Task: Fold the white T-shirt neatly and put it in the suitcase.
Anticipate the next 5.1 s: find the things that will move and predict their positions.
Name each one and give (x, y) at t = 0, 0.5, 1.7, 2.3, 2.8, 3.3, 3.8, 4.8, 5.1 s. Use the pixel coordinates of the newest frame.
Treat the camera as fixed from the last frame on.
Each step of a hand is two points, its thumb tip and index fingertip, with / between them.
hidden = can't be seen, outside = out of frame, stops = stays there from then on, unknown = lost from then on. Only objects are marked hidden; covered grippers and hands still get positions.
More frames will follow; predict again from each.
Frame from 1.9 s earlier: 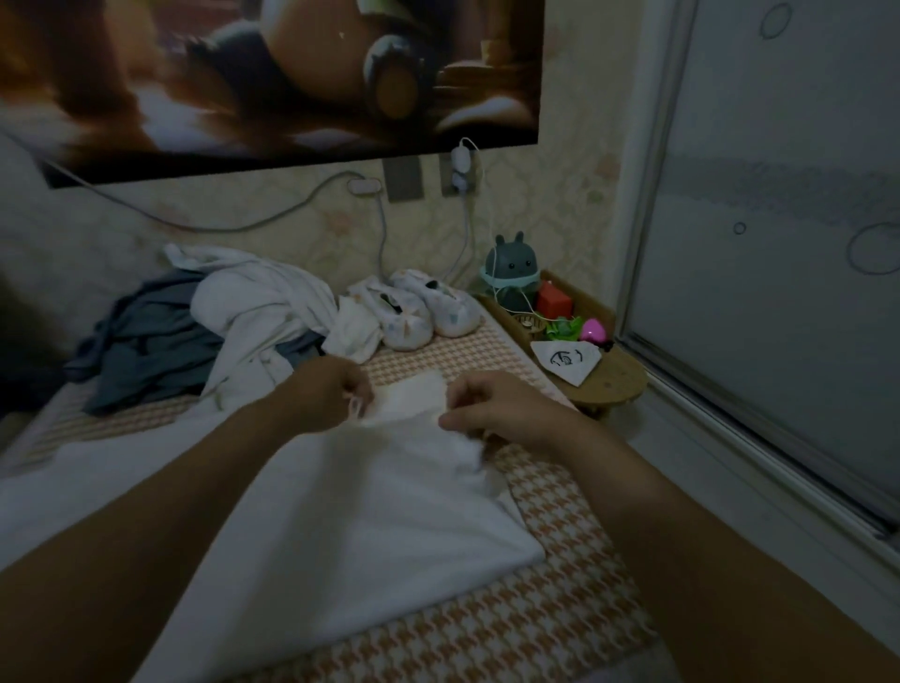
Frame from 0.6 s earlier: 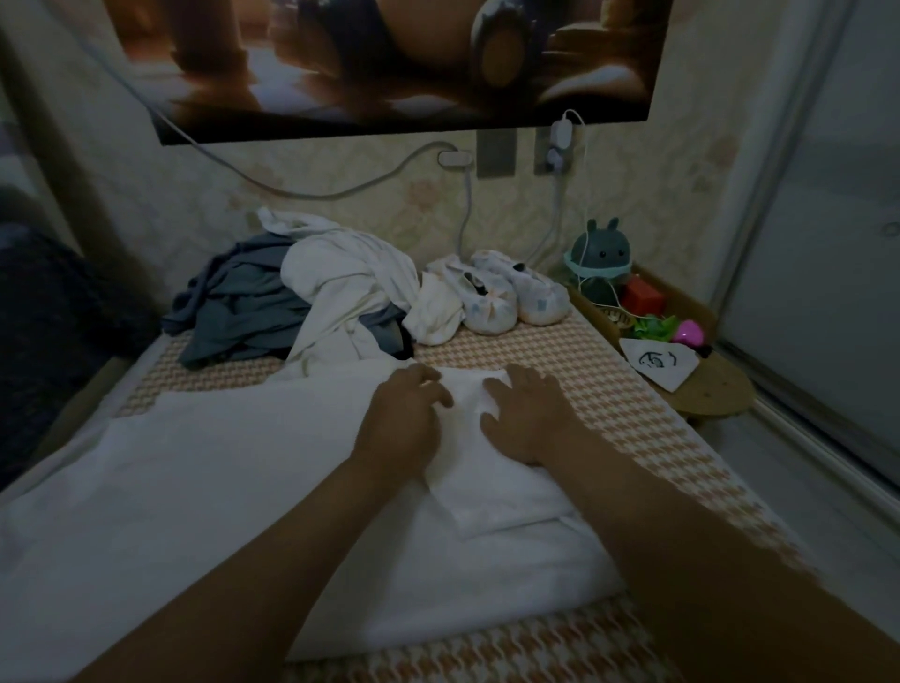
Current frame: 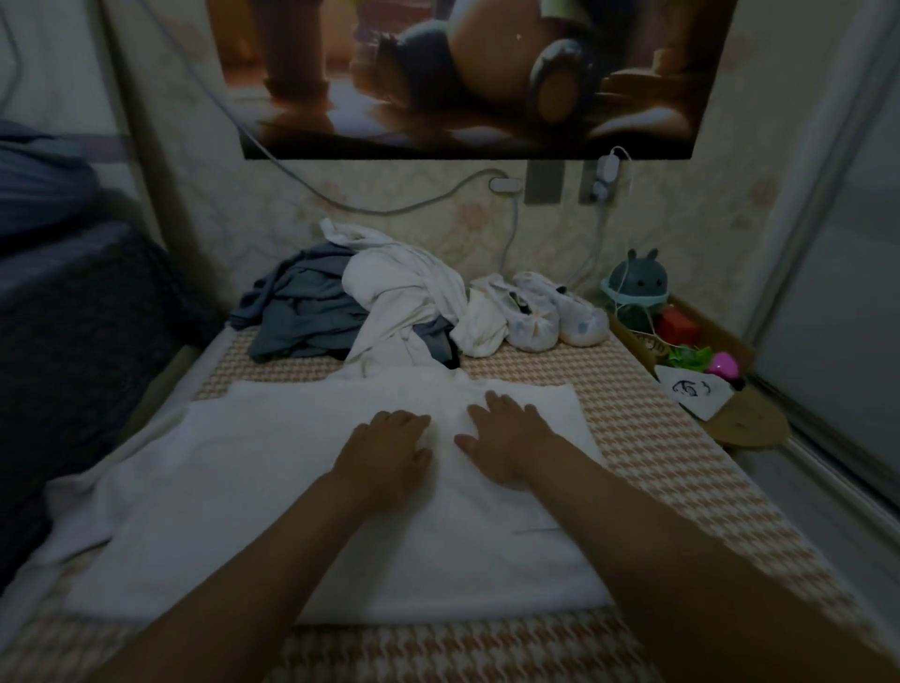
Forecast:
white short-sleeved T-shirt: (337, 486) (365, 461) (332, 494) (328, 510) (373, 496) (440, 500) (439, 501) (447, 506) (460, 484)
left hand: (428, 442)/(428, 407) (111, 496)/(101, 462) (209, 453)/(204, 489) (176, 476)/(184, 458) (281, 457)/(279, 439) (413, 471)/(416, 426) (388, 420)/(395, 429) (415, 532)/(412, 470) (595, 542)/(593, 513)
right hand: (456, 432)/(470, 400) (175, 470)/(176, 445) (309, 399)/(295, 398) (213, 434)/(182, 407) (330, 384)/(329, 386) (457, 398)/(456, 393) (399, 398)/(408, 382) (454, 465)/(444, 446) (610, 481)/(585, 479)

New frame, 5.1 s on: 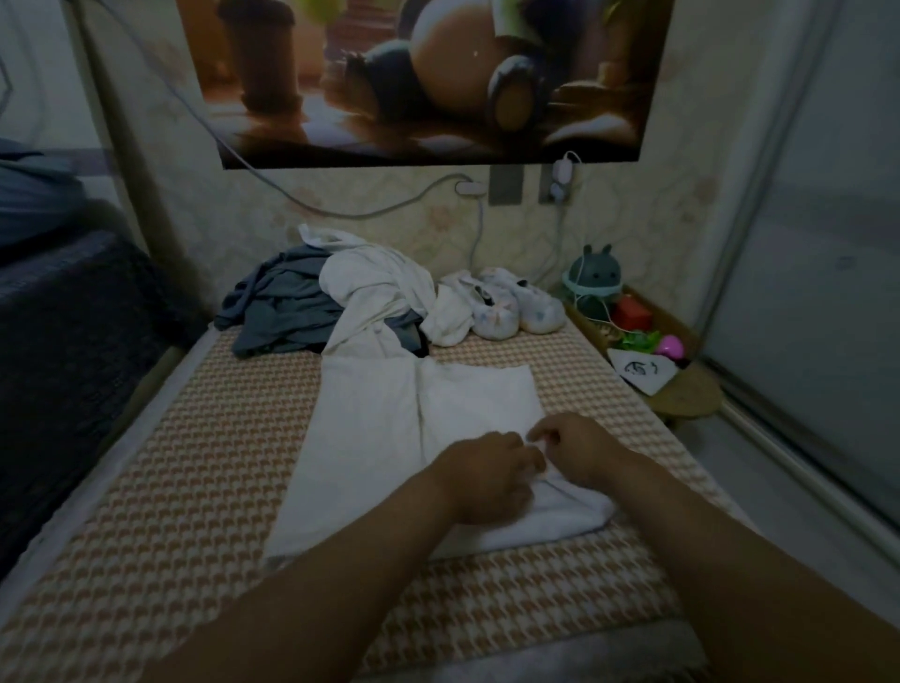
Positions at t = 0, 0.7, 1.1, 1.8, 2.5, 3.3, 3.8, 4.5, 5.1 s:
white short-sleeved T-shirt: (422, 451) (399, 458) (359, 461) (358, 463) (353, 453) (367, 471) (380, 456) (370, 476) (403, 478)
left hand: (531, 487)/(533, 468) (461, 415)/(451, 427) (293, 466)/(300, 480) (300, 453)/(281, 472) (339, 592)/(341, 479) (316, 450)/(318, 418) (382, 479)/(391, 441) (320, 488)/(327, 470) (379, 448)/(389, 422)
right hand: (552, 443)/(532, 444) (526, 413)/(506, 388) (349, 397)/(342, 340) (344, 438)/(354, 400) (382, 574)/(371, 475) (415, 444)/(419, 450) (380, 455)/(378, 432) (414, 482)/(444, 479) (421, 422)/(427, 404)

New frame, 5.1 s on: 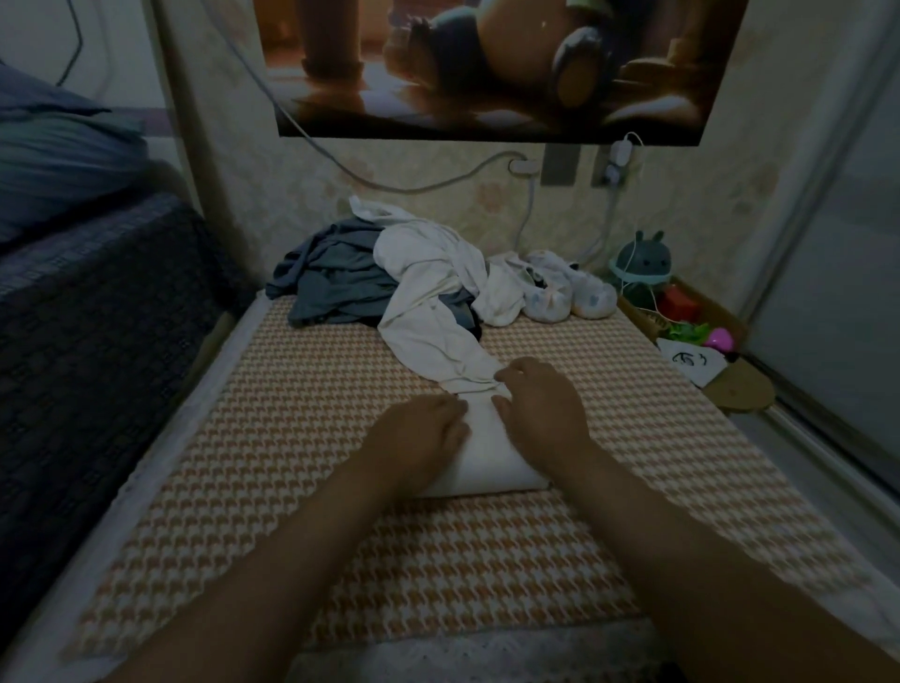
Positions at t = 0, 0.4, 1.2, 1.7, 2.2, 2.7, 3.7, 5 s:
white short-sleeved T-shirt: (478, 451) (472, 460) (438, 503) (595, 499) (673, 461) (697, 487) outside outside
left hand: (461, 419)/(464, 396) (451, 443)/(428, 407) (449, 432)/(388, 416) (560, 416)/(543, 357) (640, 475)/(653, 401) (668, 507)/(667, 433) outside outside
right hand: (495, 398)/(499, 380) (475, 424)/(469, 405) (462, 482)/(466, 423) (553, 469)/(554, 404) (670, 484)/(678, 439) (692, 503)/(684, 454) outside outside

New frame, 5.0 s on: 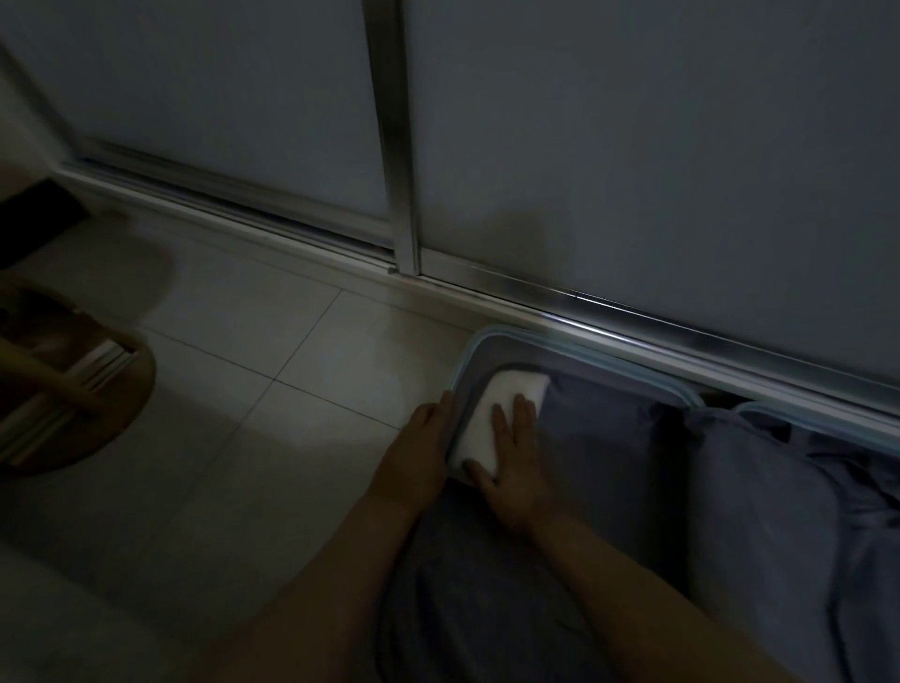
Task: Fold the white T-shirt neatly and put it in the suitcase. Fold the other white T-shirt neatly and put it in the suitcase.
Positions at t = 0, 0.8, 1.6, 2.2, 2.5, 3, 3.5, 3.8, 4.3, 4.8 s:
white short-sleeved T-shirt: (495, 420) (471, 554) hidden hidden hidden hidden hidden hidden hidden hidden
left hand: (445, 446)/(446, 385) (157, 313)/(165, 303) unknown
right hand: (468, 461)/(500, 406) (209, 346)/(228, 329) unknown

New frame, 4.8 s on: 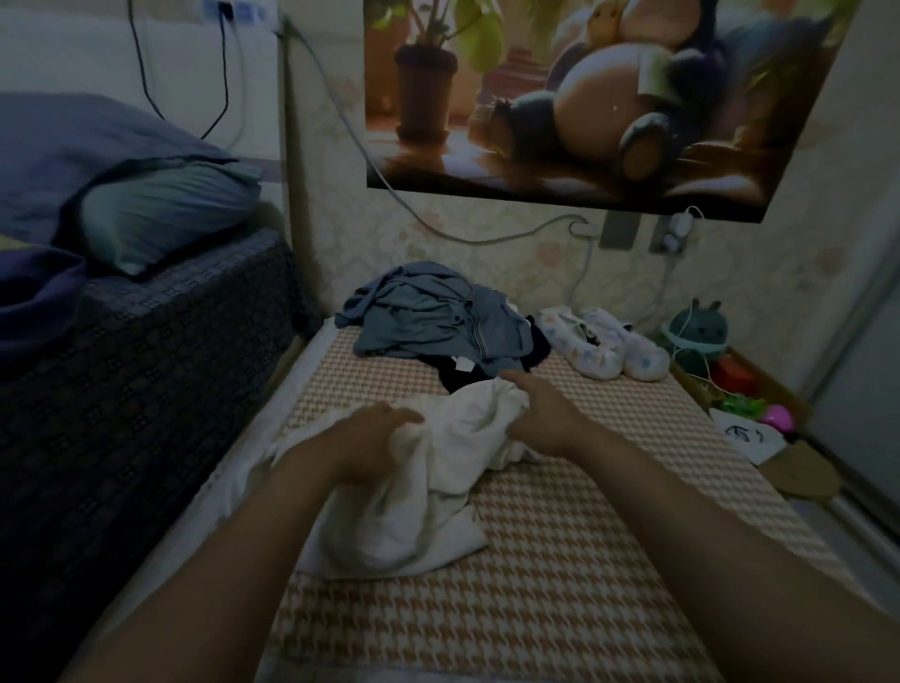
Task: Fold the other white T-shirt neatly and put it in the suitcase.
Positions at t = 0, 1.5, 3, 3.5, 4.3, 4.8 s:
off-white long-sleeved T-shirt: (415, 472) (406, 473) (400, 470) (395, 480) (441, 539) (456, 516)
left hand: (411, 449)/(419, 414) (322, 442)/(317, 437) (325, 421)/(324, 434) (344, 492)/(330, 452) (404, 423)/(432, 418) (418, 424)/(413, 412)
right hand: (492, 414)/(493, 380) (464, 464)/(461, 469) (548, 422)/(550, 415) (442, 483)/(443, 475) (513, 430)/(479, 428) (529, 386)/(528, 396)

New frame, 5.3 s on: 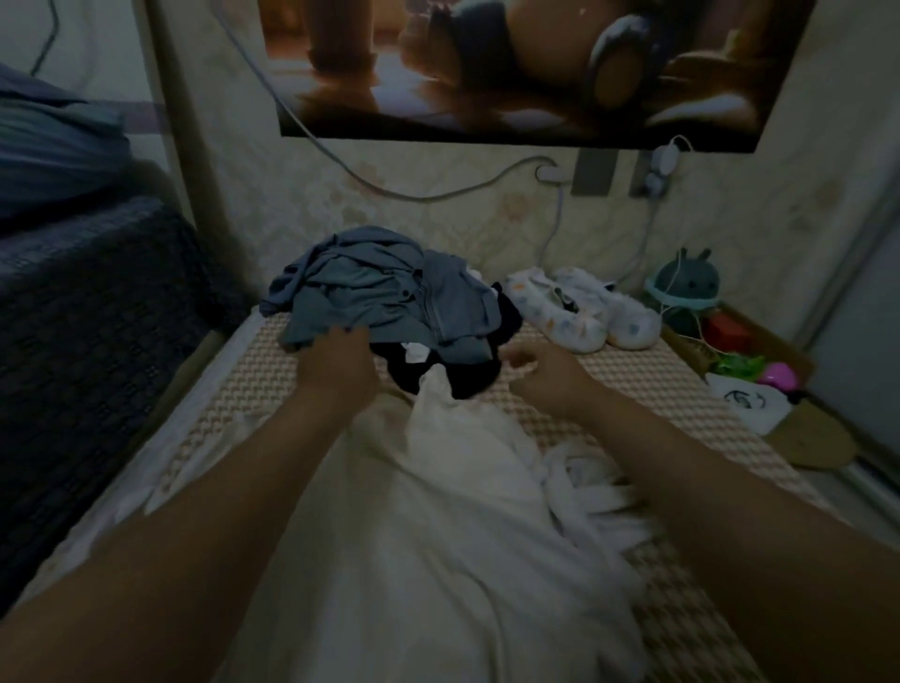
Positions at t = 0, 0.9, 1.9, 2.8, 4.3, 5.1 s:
off-white long-sleeved T-shirt: (436, 542) (500, 516) (392, 534) (392, 508) (453, 494) (450, 491)
left hand: (362, 360)/(359, 344) (510, 398)/(502, 344) (247, 474)/(235, 446) (146, 367)/(150, 358) (424, 364)/(446, 364) (402, 401)/(404, 368)
right hand: (506, 382)/(500, 357) (601, 409)/(602, 374) (375, 410)/(356, 375) (276, 429)/(293, 394) (492, 374)/(507, 370) (499, 401)/(488, 386)

